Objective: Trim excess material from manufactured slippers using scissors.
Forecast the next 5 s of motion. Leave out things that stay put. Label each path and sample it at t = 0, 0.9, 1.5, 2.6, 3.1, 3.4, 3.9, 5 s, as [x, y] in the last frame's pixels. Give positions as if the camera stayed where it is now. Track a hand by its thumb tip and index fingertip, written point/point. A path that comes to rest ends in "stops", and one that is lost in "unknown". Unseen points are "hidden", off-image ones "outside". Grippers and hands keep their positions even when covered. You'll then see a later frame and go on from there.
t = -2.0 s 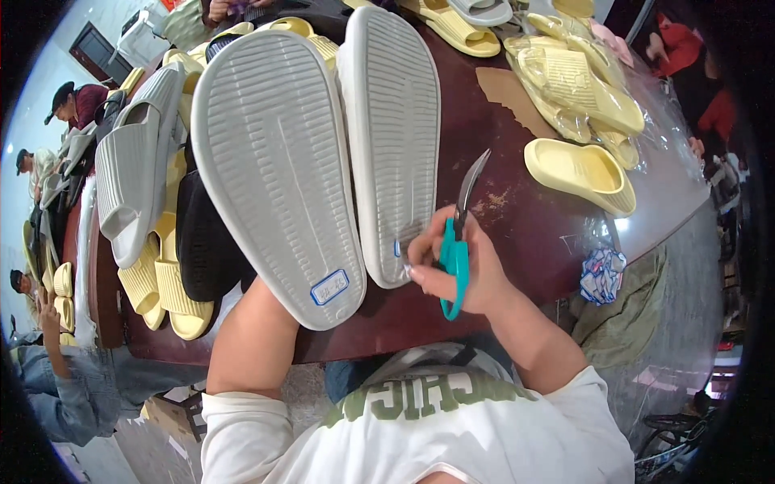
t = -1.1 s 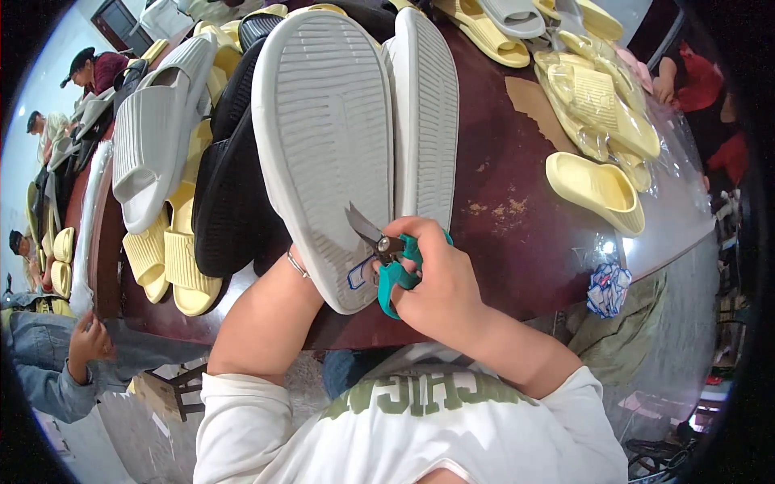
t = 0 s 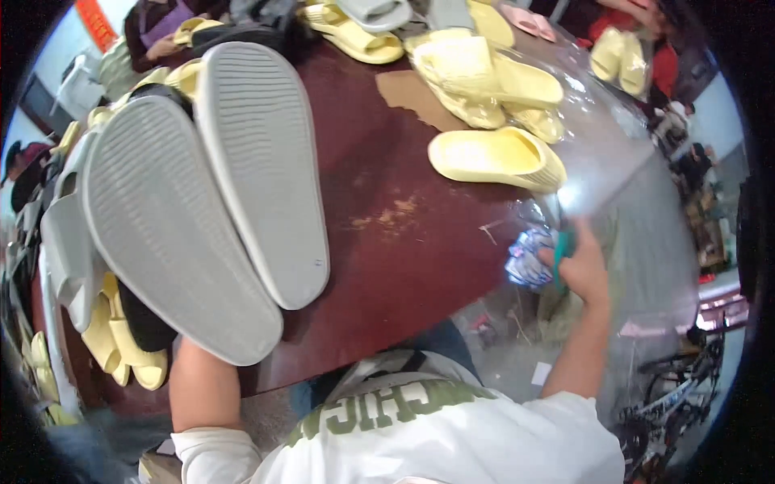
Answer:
teal-handled scissors: [561, 242] [507, 188] [480, 224] [462, 260] [463, 257] [464, 255] [417, 307] [457, 255]
light gray ribbed slipper: [176, 230] [334, 304] [332, 294] [311, 336] [308, 342] [310, 348] [179, 146] [185, 333]
light gray ribbed slipper: [266, 175] [303, 167] [300, 181] [261, 245] [256, 258] [255, 242] [281, 240] [275, 273]
left hand: [230, 204]/[252, 172] [305, 277]/[304, 250] [313, 273]/[326, 272] [281, 320]/[290, 330] [276, 328]/[287, 341] [268, 328]/[276, 331] [248, 242]/[184, 193] [281, 350]/[299, 350]
right hand: [550, 254]/[567, 225] [447, 196]/[478, 156] [450, 247]/[476, 175] [440, 297]/[458, 220] [442, 293]/[459, 227] [441, 294]/[457, 228] [398, 337]/[405, 261] [450, 292]/[456, 212]

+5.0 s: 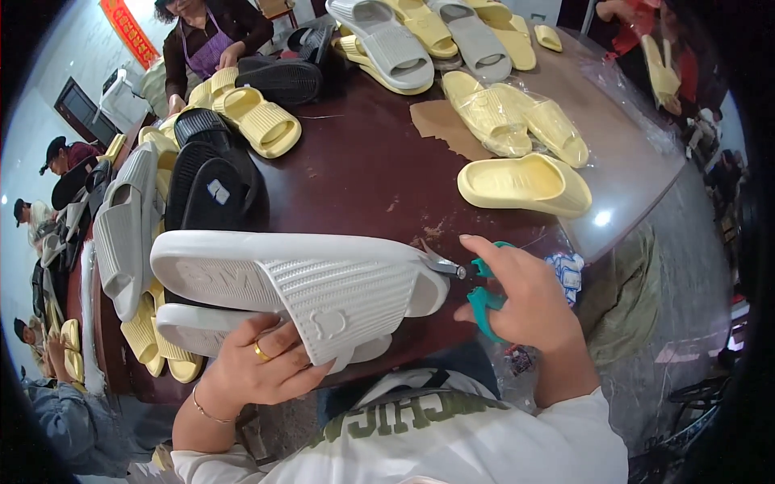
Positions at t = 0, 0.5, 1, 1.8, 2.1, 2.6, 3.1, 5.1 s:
teal-handled scissors: [472, 278] [495, 263] [548, 251] [445, 295] [428, 286] [405, 292] [374, 296] hidden
light gray ribbed slipper: [224, 333] [255, 343] [265, 153] [172, 226] [217, 216] [179, 161] [63, 294] hidden
light gray ribbed slipper: [309, 288] [344, 286] [386, 240] [294, 276] [326, 264] [298, 227] [98, 345] hidden
light gray ribbed slipper: [397, 54] [397, 54] [397, 54] [397, 54] [397, 54] [397, 54] [397, 54] [342, 55]
light gray ribbed slipper: [366, 19] [366, 19] [366, 19] [366, 19] [366, 19] [366, 19] [366, 19] [413, 63]
yellow ribbed slipper: [390, 80] [390, 80] [390, 80] [390, 80] [390, 80] [390, 80] [390, 80] [408, 89]
left hand: [309, 355]/[325, 356] [337, 364]/[358, 353] [279, 231]/[239, 176] [224, 320]/[261, 241] [317, 316]/[305, 245] [307, 336]/[217, 262] [103, 389]/[102, 375] [393, 88]/[369, 80]
right hand: [467, 313]/[470, 238] [453, 300]/[464, 237] [517, 256]/[529, 218] [411, 311]/[418, 267] [396, 302]/[402, 265] [380, 300]/[386, 271] [381, 317]/[366, 287] unknown

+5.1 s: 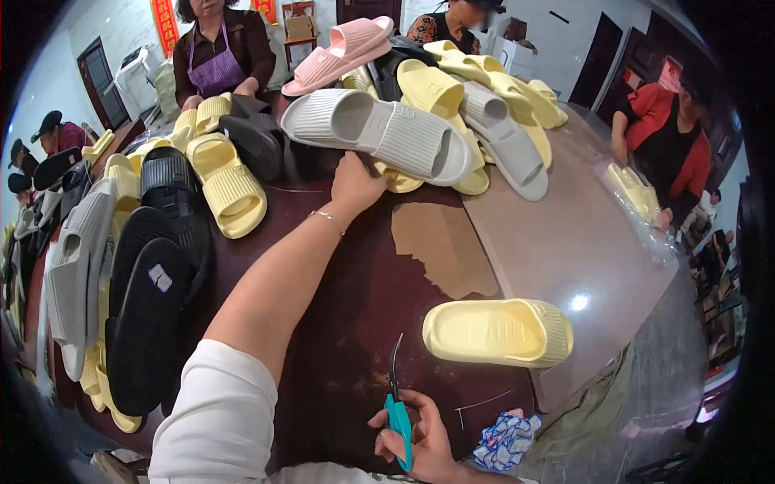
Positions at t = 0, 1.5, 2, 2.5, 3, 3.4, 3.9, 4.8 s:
teal-handled scissors: hidden [398, 430] [471, 406] [422, 414] [447, 417] [415, 435] [318, 420] [297, 429]
light gray ribbed slipper: [333, 121] [139, 357] outside outside outside [121, 414] [131, 407] [112, 405]
light gray ribbed slipper: [412, 143] [233, 467] [360, 389] outside outside [175, 281] [211, 353] [197, 363]
yellow ribbed slipper: [397, 179] [286, 345] stops
blue-bordered size sticker: hidden hidden hidden hidden hidden [229, 444] [210, 451] [196, 453]
left hand: [382, 173]/[358, 156] [217, 364]/[220, 339] [210, 433]/[225, 416] [284, 464]/[293, 460] [279, 460]/[276, 450] [176, 403]/[155, 367] [162, 371]/[177, 335] [127, 362]/[153, 343]

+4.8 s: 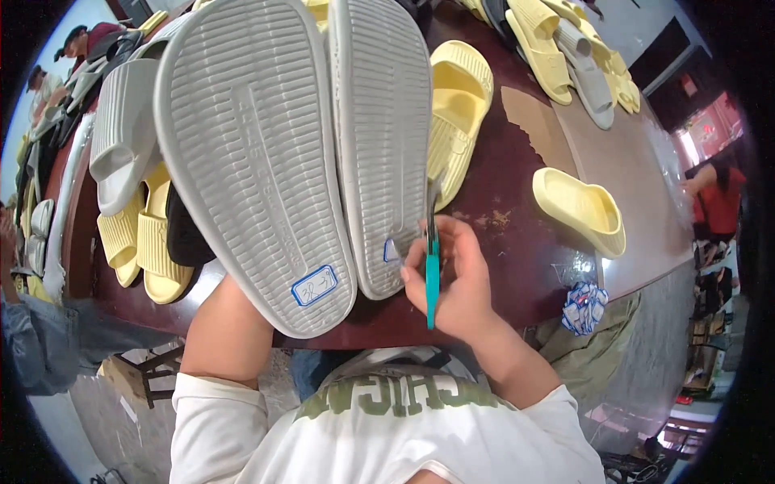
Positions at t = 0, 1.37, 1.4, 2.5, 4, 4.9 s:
teal-handled scissors: [432, 257] [348, 258] [349, 257] [448, 336] [613, 324] [541, 268]
light gray ribbed slipper: [254, 163] [283, 158] [282, 159] [264, 165] [379, 279] [443, 275]
light gray ribbed slipper: [381, 139] [367, 113] [368, 112] [378, 139] [435, 90] [444, 155]
blue-bordered size sticker: [314, 286] [327, 281] [327, 281] [387, 352] hidden hidden
left hand: [244, 153]/[301, 125] [261, 148]/[295, 117] [263, 147]/[298, 117] [311, 147]/[334, 123] [330, 239]/[325, 197] [411, 261]/[425, 249]
right hand: [404, 269]/[428, 218] [350, 276]/[347, 227] [351, 277]/[349, 228] [414, 344]/[438, 297] [585, 319]/[619, 292] [516, 285]/[555, 241]

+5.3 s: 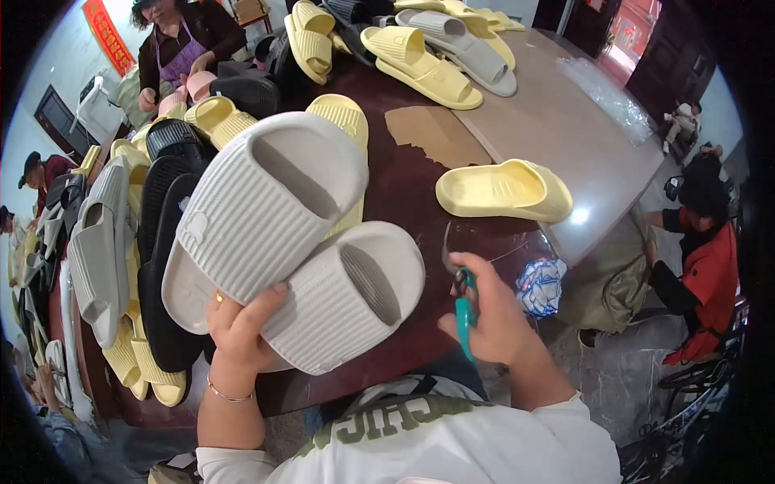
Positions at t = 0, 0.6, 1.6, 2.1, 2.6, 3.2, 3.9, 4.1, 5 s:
teal-handled scissors: [461, 293] [498, 286] [471, 271] [521, 259] [454, 304] [437, 288] [418, 287] [413, 296] [400, 305]
light gray ribbed slipper: [333, 302] [325, 319] [348, 343] [351, 296] [314, 239] [317, 212] [97, 258] [58, 307] [72, 339]
light gray ribbed slipper: [260, 218] [269, 227] [301, 258] [295, 176] [245, 170] [229, 136] [45, 160] [27, 245] [65, 296]
left hand: [295, 307]/[282, 292] [304, 315]/[311, 300] [292, 303]/[283, 250] [267, 251]/[247, 232] [294, 254]/[259, 219] [337, 275]/[272, 216] [101, 302]/[82, 269] [66, 347]/[61, 332] [222, 313]/[198, 285]
right hand: [443, 317]/[458, 256] [458, 301]/[481, 253] [444, 290]/[453, 253] [486, 264]/[496, 232] [421, 321]/[431, 284] [403, 293]/[420, 262] [396, 304]/[404, 267] [392, 310]/[399, 274] [379, 321]/[389, 288]

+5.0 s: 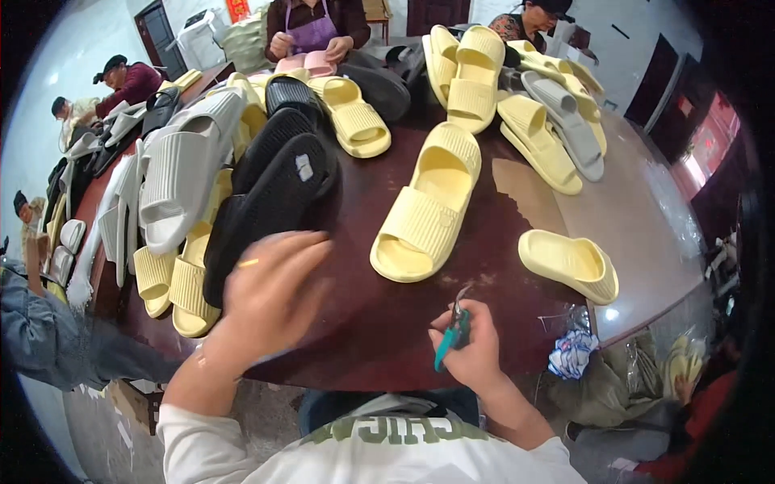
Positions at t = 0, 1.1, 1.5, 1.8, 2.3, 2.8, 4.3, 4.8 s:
teal-handled scissors: [454, 329] [499, 305] [495, 316] [514, 329] [516, 302] [496, 316] [419, 311] [427, 311]
yellow ribbed slipper: [414, 230] [316, 238] [309, 143] [376, 193] [387, 252] [371, 200] [387, 251] hidden
yellow ribbed slipper: [444, 169] [422, 295] [396, 274] [405, 314] [406, 332] [269, 215] [319, 247] hidden
left hand: [304, 277]/[300, 242] [241, 218]/[248, 175] [316, 254]/[364, 218] [308, 214]/[322, 199] [393, 312]/[414, 283] [340, 252]/[350, 225] [340, 255]/[345, 233] unknown
right hand: [429, 338]/[451, 311] [476, 310]/[496, 284] [465, 328]/[484, 299] [487, 334]/[502, 303] [491, 316]/[516, 284] [475, 321]/[498, 283] [404, 327]/[420, 291] [405, 329]/[419, 292]

